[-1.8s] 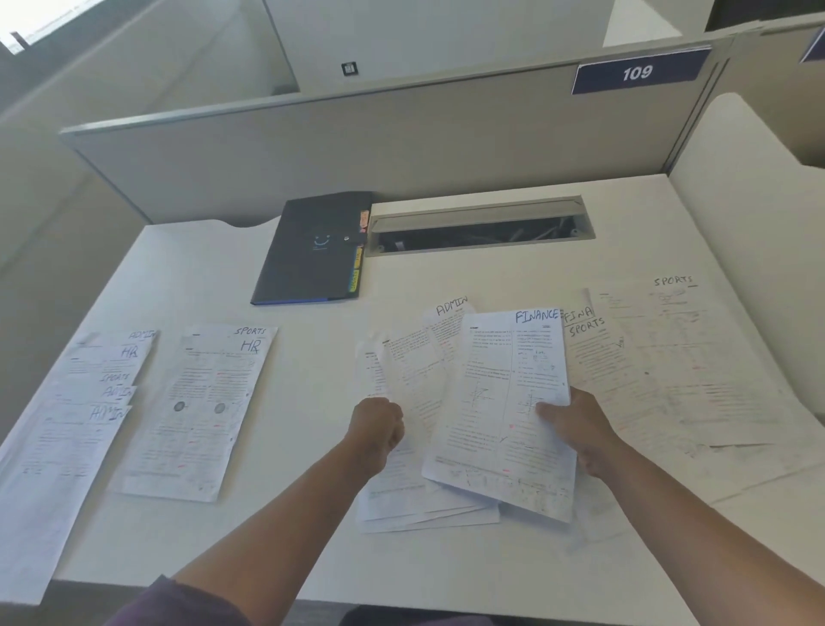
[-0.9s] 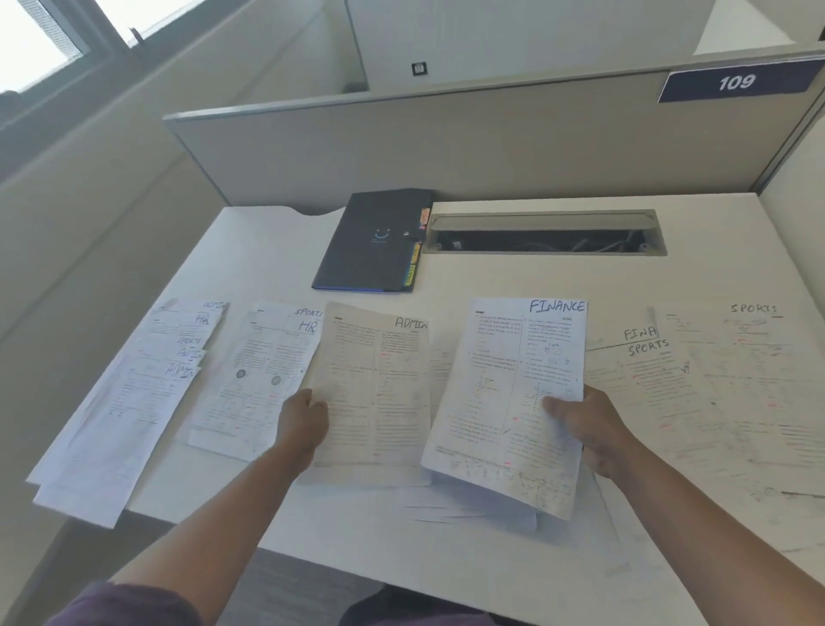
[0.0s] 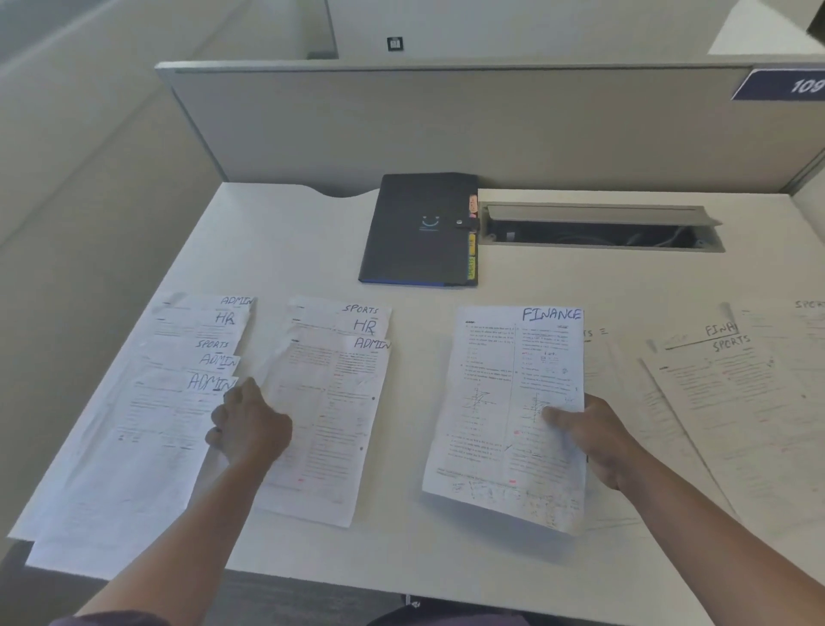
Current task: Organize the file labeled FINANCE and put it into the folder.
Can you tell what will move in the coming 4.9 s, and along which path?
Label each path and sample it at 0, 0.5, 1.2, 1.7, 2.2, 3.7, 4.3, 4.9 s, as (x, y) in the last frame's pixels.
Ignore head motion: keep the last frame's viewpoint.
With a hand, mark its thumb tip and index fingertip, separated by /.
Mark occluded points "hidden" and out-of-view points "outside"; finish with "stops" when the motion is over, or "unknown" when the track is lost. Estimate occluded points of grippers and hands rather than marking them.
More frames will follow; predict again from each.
sheets labeled FINANCE: (511, 413) (603, 436) (623, 441) (623, 419) (569, 410) (607, 443) (588, 415) (546, 418)
sheet labeled SPORTS: (603, 377) (603, 377) (569, 423) (504, 399) (343, 440) (350, 360) stops
sheet labeled HR with black dots: hidden hidden hidden (539, 511) (539, 511) (512, 427) (391, 429) (314, 469)
left hand: (277, 414)/(260, 384) (497, 422)/(481, 398) (506, 409)/(501, 408) (426, 380)/(438, 388) (279, 415)/(278, 416) (471, 415)/(474, 419) (316, 409)/(326, 405) (250, 449)/(255, 441)
right hand: (546, 411)/(541, 396) (639, 433)/(631, 420) (657, 437)/(646, 425) (654, 423)/(641, 407) (596, 412)/(586, 395) (644, 440)/(634, 427) (616, 419)/(608, 398) (573, 421)/(566, 403)

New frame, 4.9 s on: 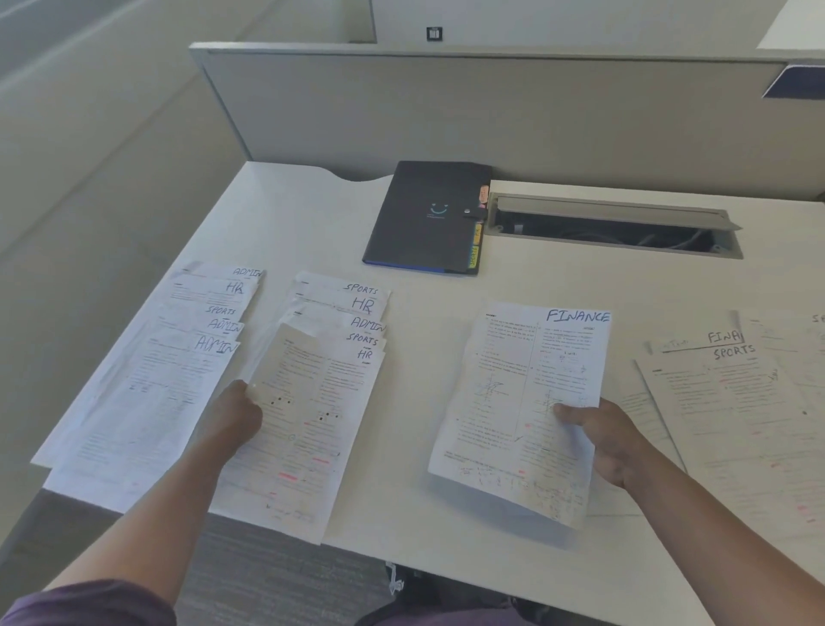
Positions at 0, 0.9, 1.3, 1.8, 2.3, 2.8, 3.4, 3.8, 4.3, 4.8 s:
sheets labeled FINANCE: (527, 408) (617, 448) (612, 455) (588, 438) (583, 419) (632, 443) (771, 482) (760, 491) (773, 485) (726, 447)
FINANCE sheet with U-shaped drawings: (574, 328) (574, 328) (525, 402) (470, 396) (458, 366) (489, 302) stops
sheet labeled HR with red marks: hidden hidden hidden hidden hidden hidden (652, 434) (656, 439) (675, 446) (528, 417)
left hand: (241, 407)/(248, 401) (492, 410)/(470, 393) (521, 425)/(509, 421) (429, 391)/(425, 370) (485, 397)/(463, 351) (483, 397)/(461, 353) (633, 446)/(604, 431) (651, 464)/(652, 462) (640, 430)/(639, 443) (478, 391)/(486, 387)
right hand: (553, 412)/(549, 395) (651, 448)/(642, 435) (649, 452)/(637, 439) (622, 434)/(615, 424) (620, 422)/(615, 407) (672, 451)/(665, 434) (816, 492)/(802, 473) (807, 494)/(790, 476) (819, 487)/(803, 465) (768, 447)/(757, 429)

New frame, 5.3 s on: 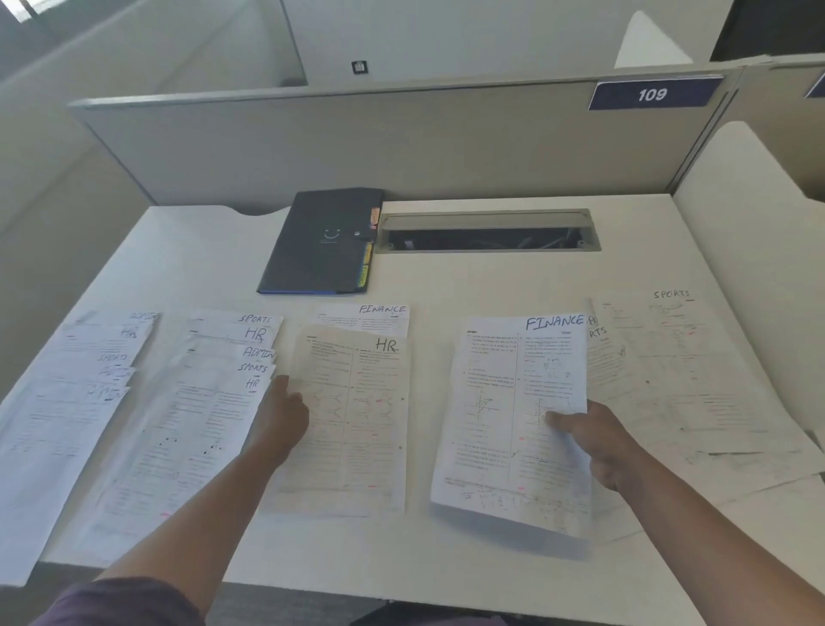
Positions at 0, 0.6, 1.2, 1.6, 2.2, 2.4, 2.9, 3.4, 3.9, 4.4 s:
sheets labeled FINANCE: (516, 421) (504, 425) (518, 428) (562, 428) (628, 437) (633, 448) (634, 445) (640, 421) (534, 408) (498, 413)
sheet labeled HR with red marks: (346, 419) (348, 412) (355, 408) (377, 336) stops
sheet labeled SPORTS with tick mark: (582, 388) (582, 388) (582, 388) (582, 388) (582, 388) (582, 388) (583, 400) (510, 410) (377, 438) (347, 437)
left hand: (290, 396)/(297, 382) (297, 385)/(304, 381) (356, 391)/(333, 359) (428, 434)/(420, 395) (523, 430)/(516, 421) (540, 432)/(535, 427) (536, 419)/(536, 425) (429, 406)/(441, 402) (305, 409)/(316, 423) (286, 407)/(296, 416)
right hand: (546, 416)/(540, 403) (533, 426)/(532, 410) (547, 431)/(546, 415) (597, 428)/(591, 412) (662, 437)/(654, 423) (667, 445)/(658, 433) (671, 446)/(661, 432) (667, 427)/(659, 407) (564, 412)/(555, 396) (526, 414)/(522, 399)

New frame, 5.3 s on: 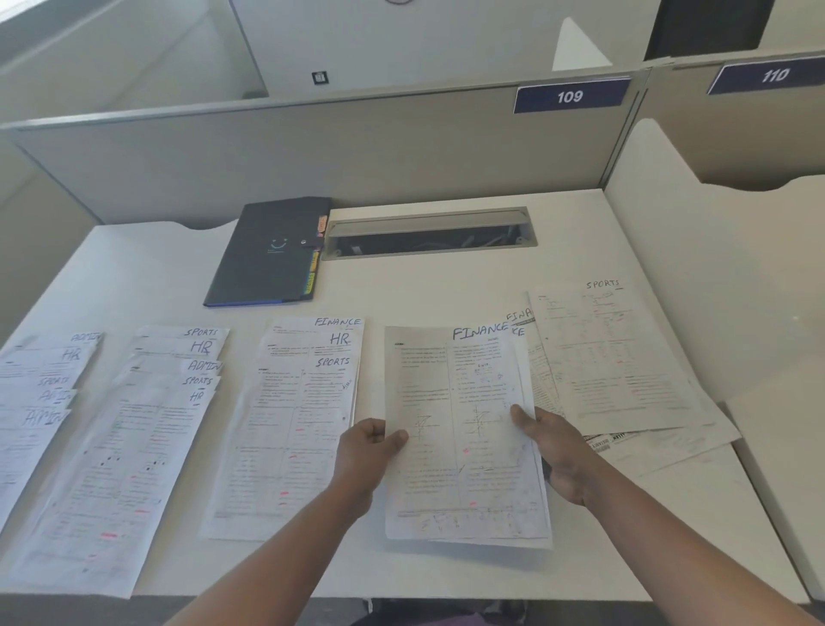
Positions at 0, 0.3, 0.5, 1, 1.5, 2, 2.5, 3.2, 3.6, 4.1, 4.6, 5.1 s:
sheets labeled FINANCE: (464, 435) (441, 427) (423, 423) (443, 441) (456, 443) (449, 440) (432, 436) (426, 433) (430, 434) (415, 440) (422, 434) (427, 432)
FINANCE sheet with dark banners: (539, 374) (539, 374) (539, 374) (539, 374) (539, 374) (539, 374) (539, 374) (534, 378) (535, 373) (492, 405) (459, 427) (461, 428)
left hand: (403, 437)/(397, 437) (370, 429)/(372, 427) (348, 426)/(355, 424) (387, 438)/(394, 436) (408, 443)/(413, 434) (404, 446)/(405, 437) (394, 449)/(394, 434) (389, 450)/(394, 432) (392, 449)/(395, 433) (396, 451)/(404, 433) (399, 419)/(404, 421) (401, 443)/(404, 433)
right hand: (510, 410)/(496, 413) (530, 404)/(512, 403) (551, 392)/(531, 389) (512, 412)/(491, 414) (528, 407)/(516, 416) (525, 442)/(527, 400) (512, 461)/(528, 397) (519, 454)/(528, 399) (553, 436)/(528, 385) (494, 458)/(467, 439) (452, 478)/(434, 440) (444, 461)/(448, 426)

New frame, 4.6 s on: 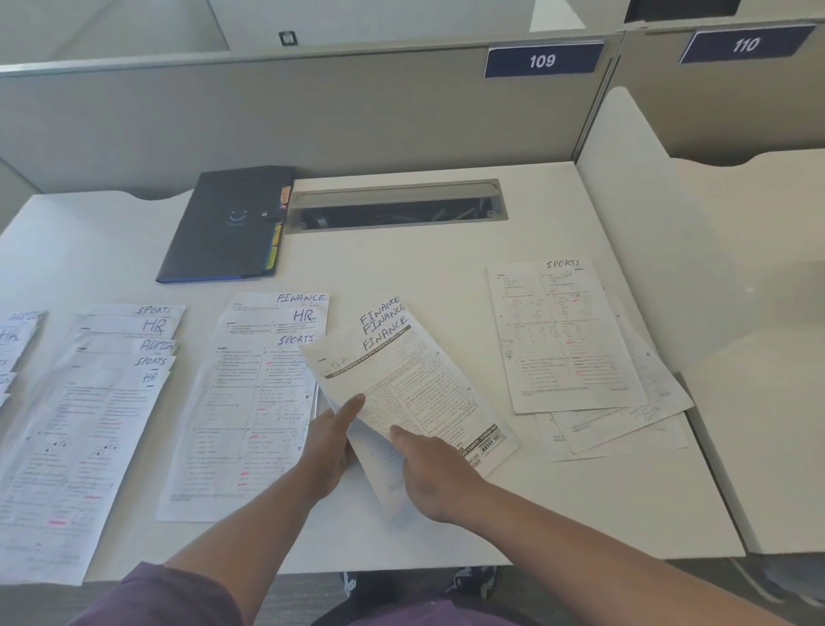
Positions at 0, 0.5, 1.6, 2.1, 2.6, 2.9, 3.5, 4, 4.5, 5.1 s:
sheets labeled FINANCE: (387, 410) (392, 408) (394, 411) (328, 341) (299, 331) (415, 379) (432, 418) (430, 418) (351, 357) (391, 412)
FINANCE sheet with dark banners: (415, 403) (421, 404) (420, 424) (337, 355) (292, 347) (420, 387) (460, 427) (460, 428) (371, 366) (403, 421)
sheet labeled SPORTS with red marks: (562, 336) (562, 336) (477, 344) (447, 354) (411, 300) stops
sheet labeled HR: (652, 398) (652, 398) (652, 398) (652, 398) (652, 398) (652, 398) (587, 356) (582, 356) (515, 350) (468, 374)
left hand: (362, 396)/(368, 398) (365, 420)/(369, 410) (365, 420)/(367, 412) (273, 344)/(288, 346) (234, 311)/(249, 323) (359, 365)/(369, 362) (382, 402)/(390, 401) (382, 401)/(388, 399) (314, 366)/(329, 352) (346, 403)/(358, 395)
right hand: (414, 453)/(398, 416) (406, 437)/(411, 402) (466, 407)/(446, 379) (424, 415)/(406, 408) (444, 382)/(470, 348) (559, 373)/(585, 345) (610, 384)/(658, 353) (655, 365)/(648, 373) (576, 368)/(568, 375) (489, 404)/(487, 408)

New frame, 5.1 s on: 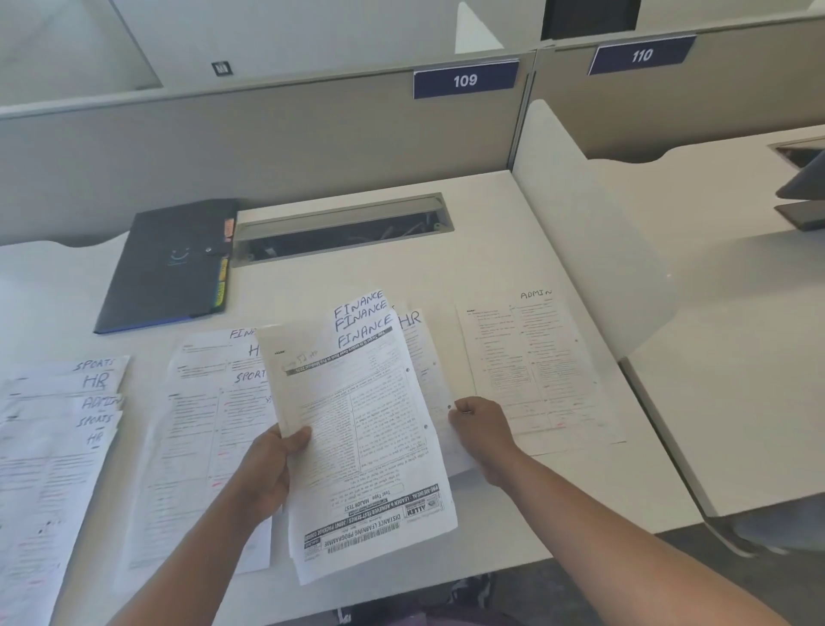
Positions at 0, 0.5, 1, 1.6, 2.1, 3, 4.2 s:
sheets labeled FINANCE: (358, 436) (384, 445) (379, 445) (357, 442) (348, 427) (265, 440) (269, 428)
FINANCE sheet with U-shaped drawings: (222, 337) (222, 337) (222, 337) (222, 337) (222, 337) (201, 339) (213, 320)
FINANCE sheet with dark banners: (362, 447) (388, 457) (384, 455) (361, 452) (350, 437) (267, 448) (270, 437)
sheet labeled HR: (428, 387) (423, 369) (418, 351) stops
left hand: (310, 434)/(322, 424) (331, 437)/(340, 429) (318, 442)/(325, 436) (286, 453)/(296, 452) (210, 437)/(204, 430) (165, 367)/(156, 376) (169, 324)/(170, 334)
right hand: (454, 413)/(451, 419) (477, 379)/(475, 385) (423, 425)/(412, 420) (400, 421)/(390, 415) (390, 408)/(379, 401) (301, 425)/(295, 421) (303, 416)/(298, 410)

